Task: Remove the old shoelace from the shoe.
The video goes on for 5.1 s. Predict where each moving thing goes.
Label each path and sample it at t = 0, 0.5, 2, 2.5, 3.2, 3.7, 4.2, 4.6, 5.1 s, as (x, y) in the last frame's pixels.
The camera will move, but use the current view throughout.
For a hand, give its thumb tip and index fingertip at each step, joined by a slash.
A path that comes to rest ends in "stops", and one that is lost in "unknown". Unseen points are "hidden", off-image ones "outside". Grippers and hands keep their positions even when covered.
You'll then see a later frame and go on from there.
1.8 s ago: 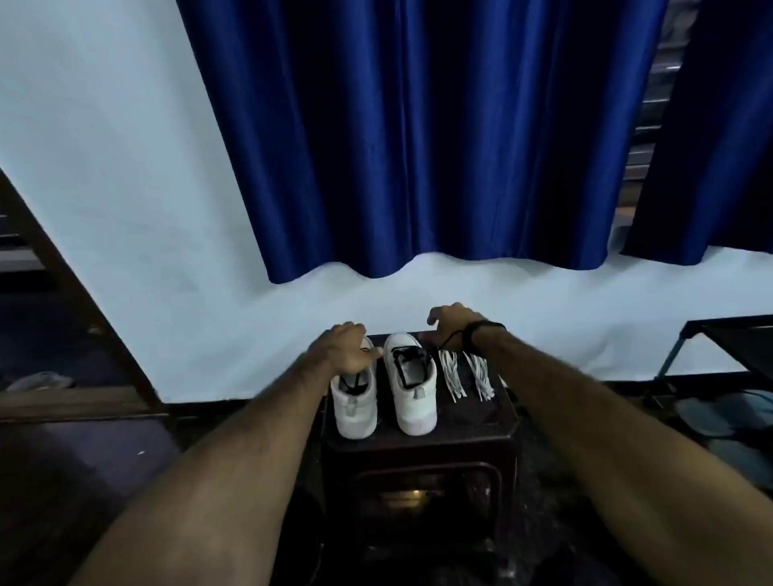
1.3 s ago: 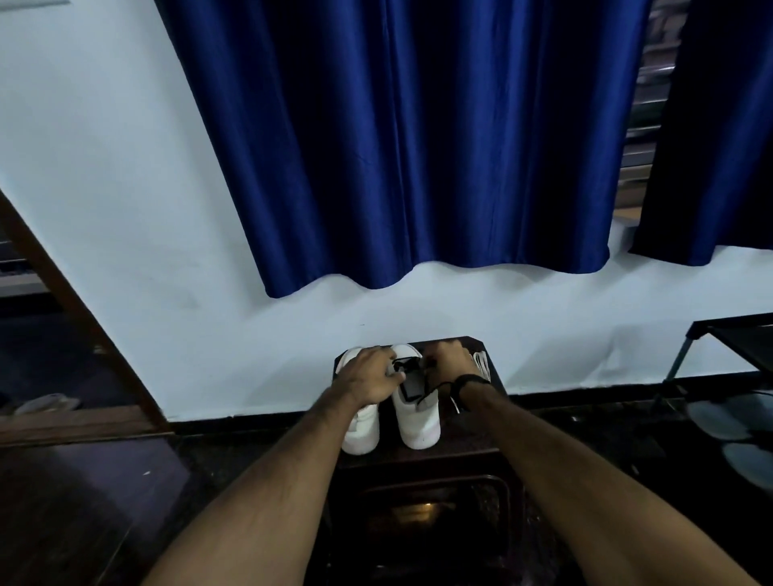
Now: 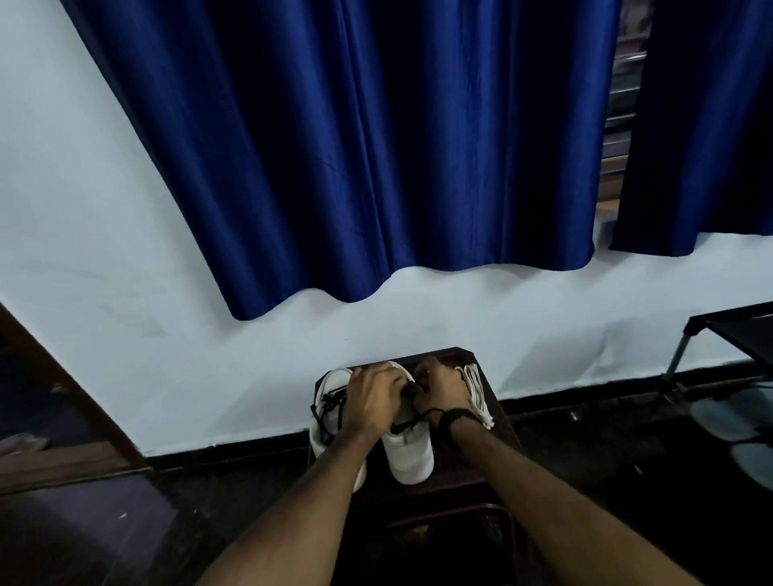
black shoelace: (407, 395) (398, 395) (388, 395) (396, 386) (393, 396) (388, 393) (395, 389) (405, 386) (396, 386)
left hand: (399, 383)/(403, 388) (401, 374)/(407, 378) (339, 355)/(335, 335) (383, 359)/(388, 366) (382, 396)/(374, 399) (401, 417)/(385, 405) (386, 406)/(378, 400) stops
right hand: (415, 389)/(418, 378) (414, 388)/(424, 385) (419, 385)/(428, 389) (414, 381)/(429, 393) (395, 402)/(390, 386) (396, 394)/(388, 388) (403, 392)/(388, 378) (432, 367)/(430, 366) (416, 372)/(415, 369)

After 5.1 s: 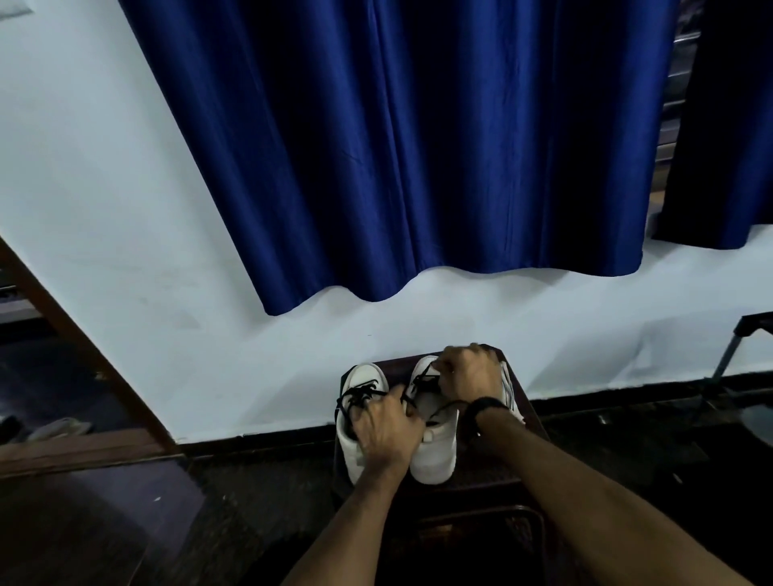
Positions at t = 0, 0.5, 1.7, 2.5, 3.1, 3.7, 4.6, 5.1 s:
black shoelace: (424, 382) (416, 392) (440, 385) (425, 374) (439, 385) (428, 384) (428, 381) (422, 380)
left hand: (409, 401)/(403, 390) (411, 415)/(403, 411) (432, 385)/(431, 389) (406, 337)/(409, 356) (431, 386)/(424, 392) (416, 376)/(419, 353) (409, 375)/(396, 369) (406, 397)/(408, 399)
right hand: (445, 368)/(443, 364) (429, 398)/(426, 394) (449, 393)/(457, 384) (449, 396)/(457, 386) (448, 395)/(458, 386) (443, 394)/(452, 388) (452, 402)/(444, 382) (428, 375)/(427, 372)

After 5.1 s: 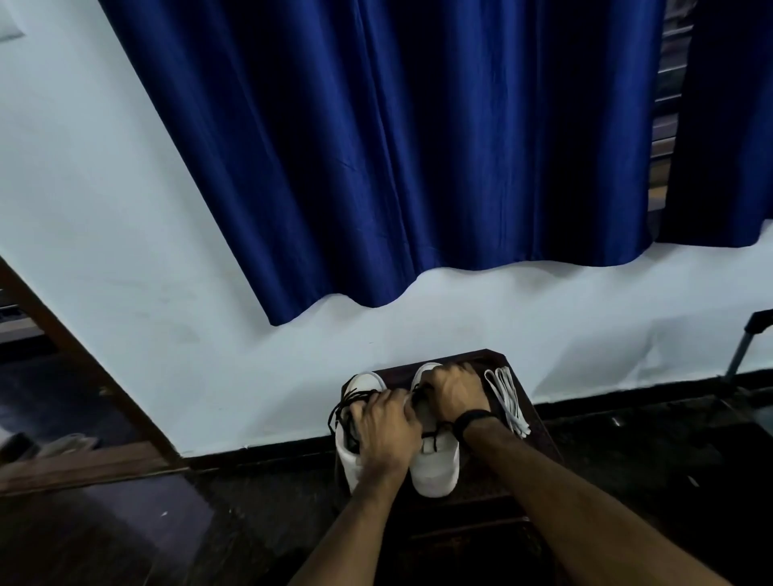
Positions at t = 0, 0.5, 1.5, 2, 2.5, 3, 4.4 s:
black shoelace: (422, 389) (421, 393) (431, 386) (427, 381) (415, 405) (462, 378) (432, 388)
left hand: (405, 408)/(408, 409) (402, 418)/(404, 414) (404, 411)/(403, 419) (403, 413)/(404, 420) (404, 434)/(404, 427) (424, 433)/(424, 388) (409, 374)/(410, 388)
right hand: (428, 384)/(426, 381) (423, 396)/(418, 387) (462, 378)/(460, 358) (460, 362)/(452, 356) (413, 407)/(414, 399) (474, 355)/(483, 332) (457, 410)/(451, 379)

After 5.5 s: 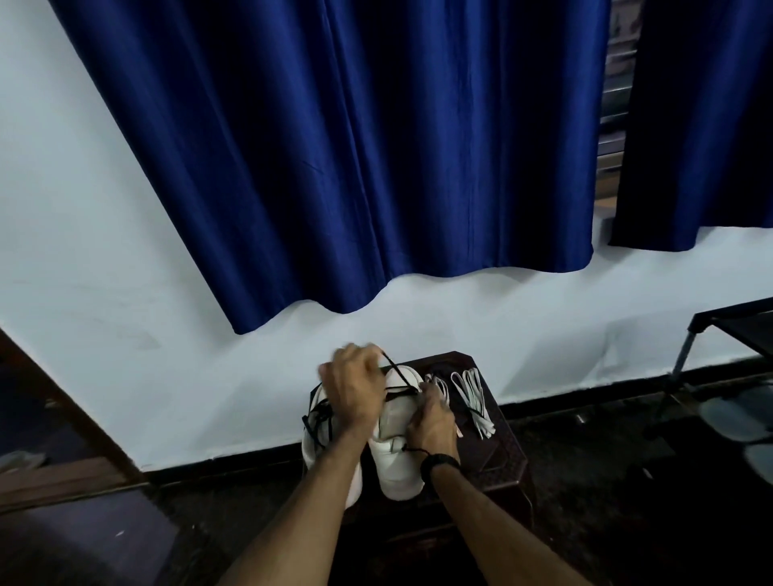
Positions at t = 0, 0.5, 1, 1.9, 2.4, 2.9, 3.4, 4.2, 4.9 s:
black shoelace: (400, 381) (415, 398) (374, 375) (353, 389) (390, 398) (392, 389) (407, 388) (392, 392) (417, 384)
left hand: (368, 357)/(377, 365) (410, 405)/(415, 392) (328, 360)/(325, 352) (313, 357)/(288, 346) (377, 410)/(377, 410) (374, 426)/(374, 423) (373, 420)/(370, 417) stops
right hand: (424, 413)/(421, 395) (414, 411)/(419, 387) (423, 415)/(424, 380) (419, 417)/(408, 397) (403, 416)/(408, 419) (405, 393)/(399, 370) (443, 373)/(446, 352) (398, 398)/(390, 369) (448, 358)/(452, 347)

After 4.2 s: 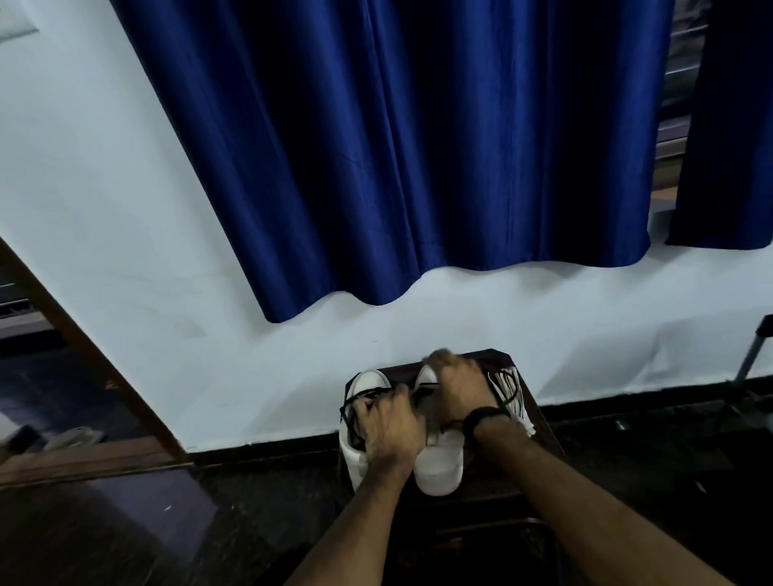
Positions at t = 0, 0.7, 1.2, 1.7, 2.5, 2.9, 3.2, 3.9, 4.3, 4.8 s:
black shoelace: (428, 387) (453, 379) (447, 388) (448, 390) (435, 379) (444, 392) (447, 390) (426, 386) (443, 390) (436, 385)
left hand: (409, 411)/(406, 408) (408, 414)/(403, 412) (426, 414)/(434, 389) (442, 394)/(434, 390) (419, 364)/(428, 370) (440, 398)/(444, 386) (449, 391)/(439, 397) (410, 378)/(411, 360) (435, 394)/(431, 393) (422, 381)/(422, 384)
right hand: (434, 393)/(426, 364) (486, 354)/(490, 344) (453, 401)/(450, 397) (455, 402)/(457, 394) (460, 402)/(458, 392) (458, 403)/(459, 391) (455, 400)/(457, 395) (459, 402)/(461, 387) (450, 400)/(458, 384) (455, 407)/(461, 387)

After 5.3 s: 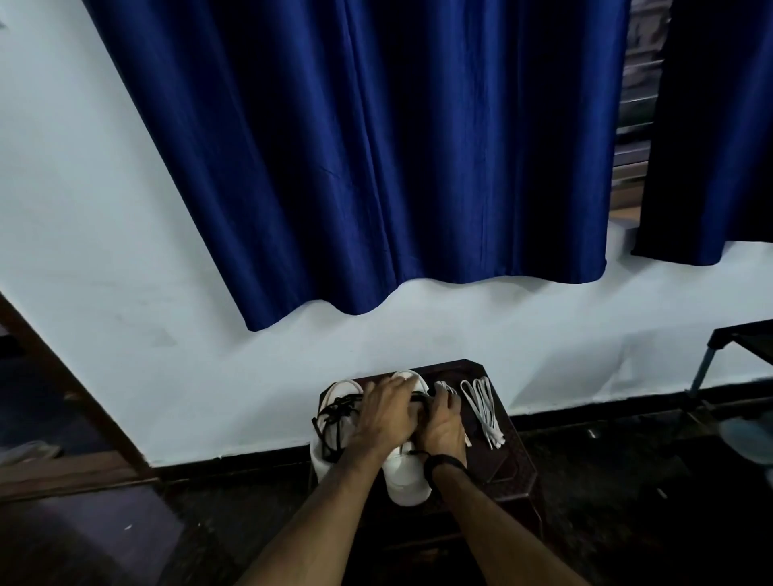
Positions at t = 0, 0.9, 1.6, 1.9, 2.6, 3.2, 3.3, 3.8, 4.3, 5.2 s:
black shoelace: (417, 398) (417, 401) (408, 394) (409, 398) (417, 398) (387, 392) (376, 397) (393, 398) (395, 394) (397, 388)
left hand: (415, 401)/(418, 382) (418, 401)/(421, 388) (391, 385)/(393, 392) (397, 387)/(393, 406) (418, 400)/(417, 403) (344, 379)/(348, 375) (323, 366)/(309, 361) (383, 412)/(356, 380) (380, 422)/(380, 407) (386, 419)/(378, 409)
right hand: (424, 409)/(438, 384) (429, 405)/(440, 400) (433, 409)/(434, 393) (428, 412)/(429, 400) (421, 413)/(427, 396) (428, 418)/(430, 391) (428, 421)/(424, 395) (402, 426)/(407, 418) (399, 398)/(395, 379) (417, 374)/(414, 370)

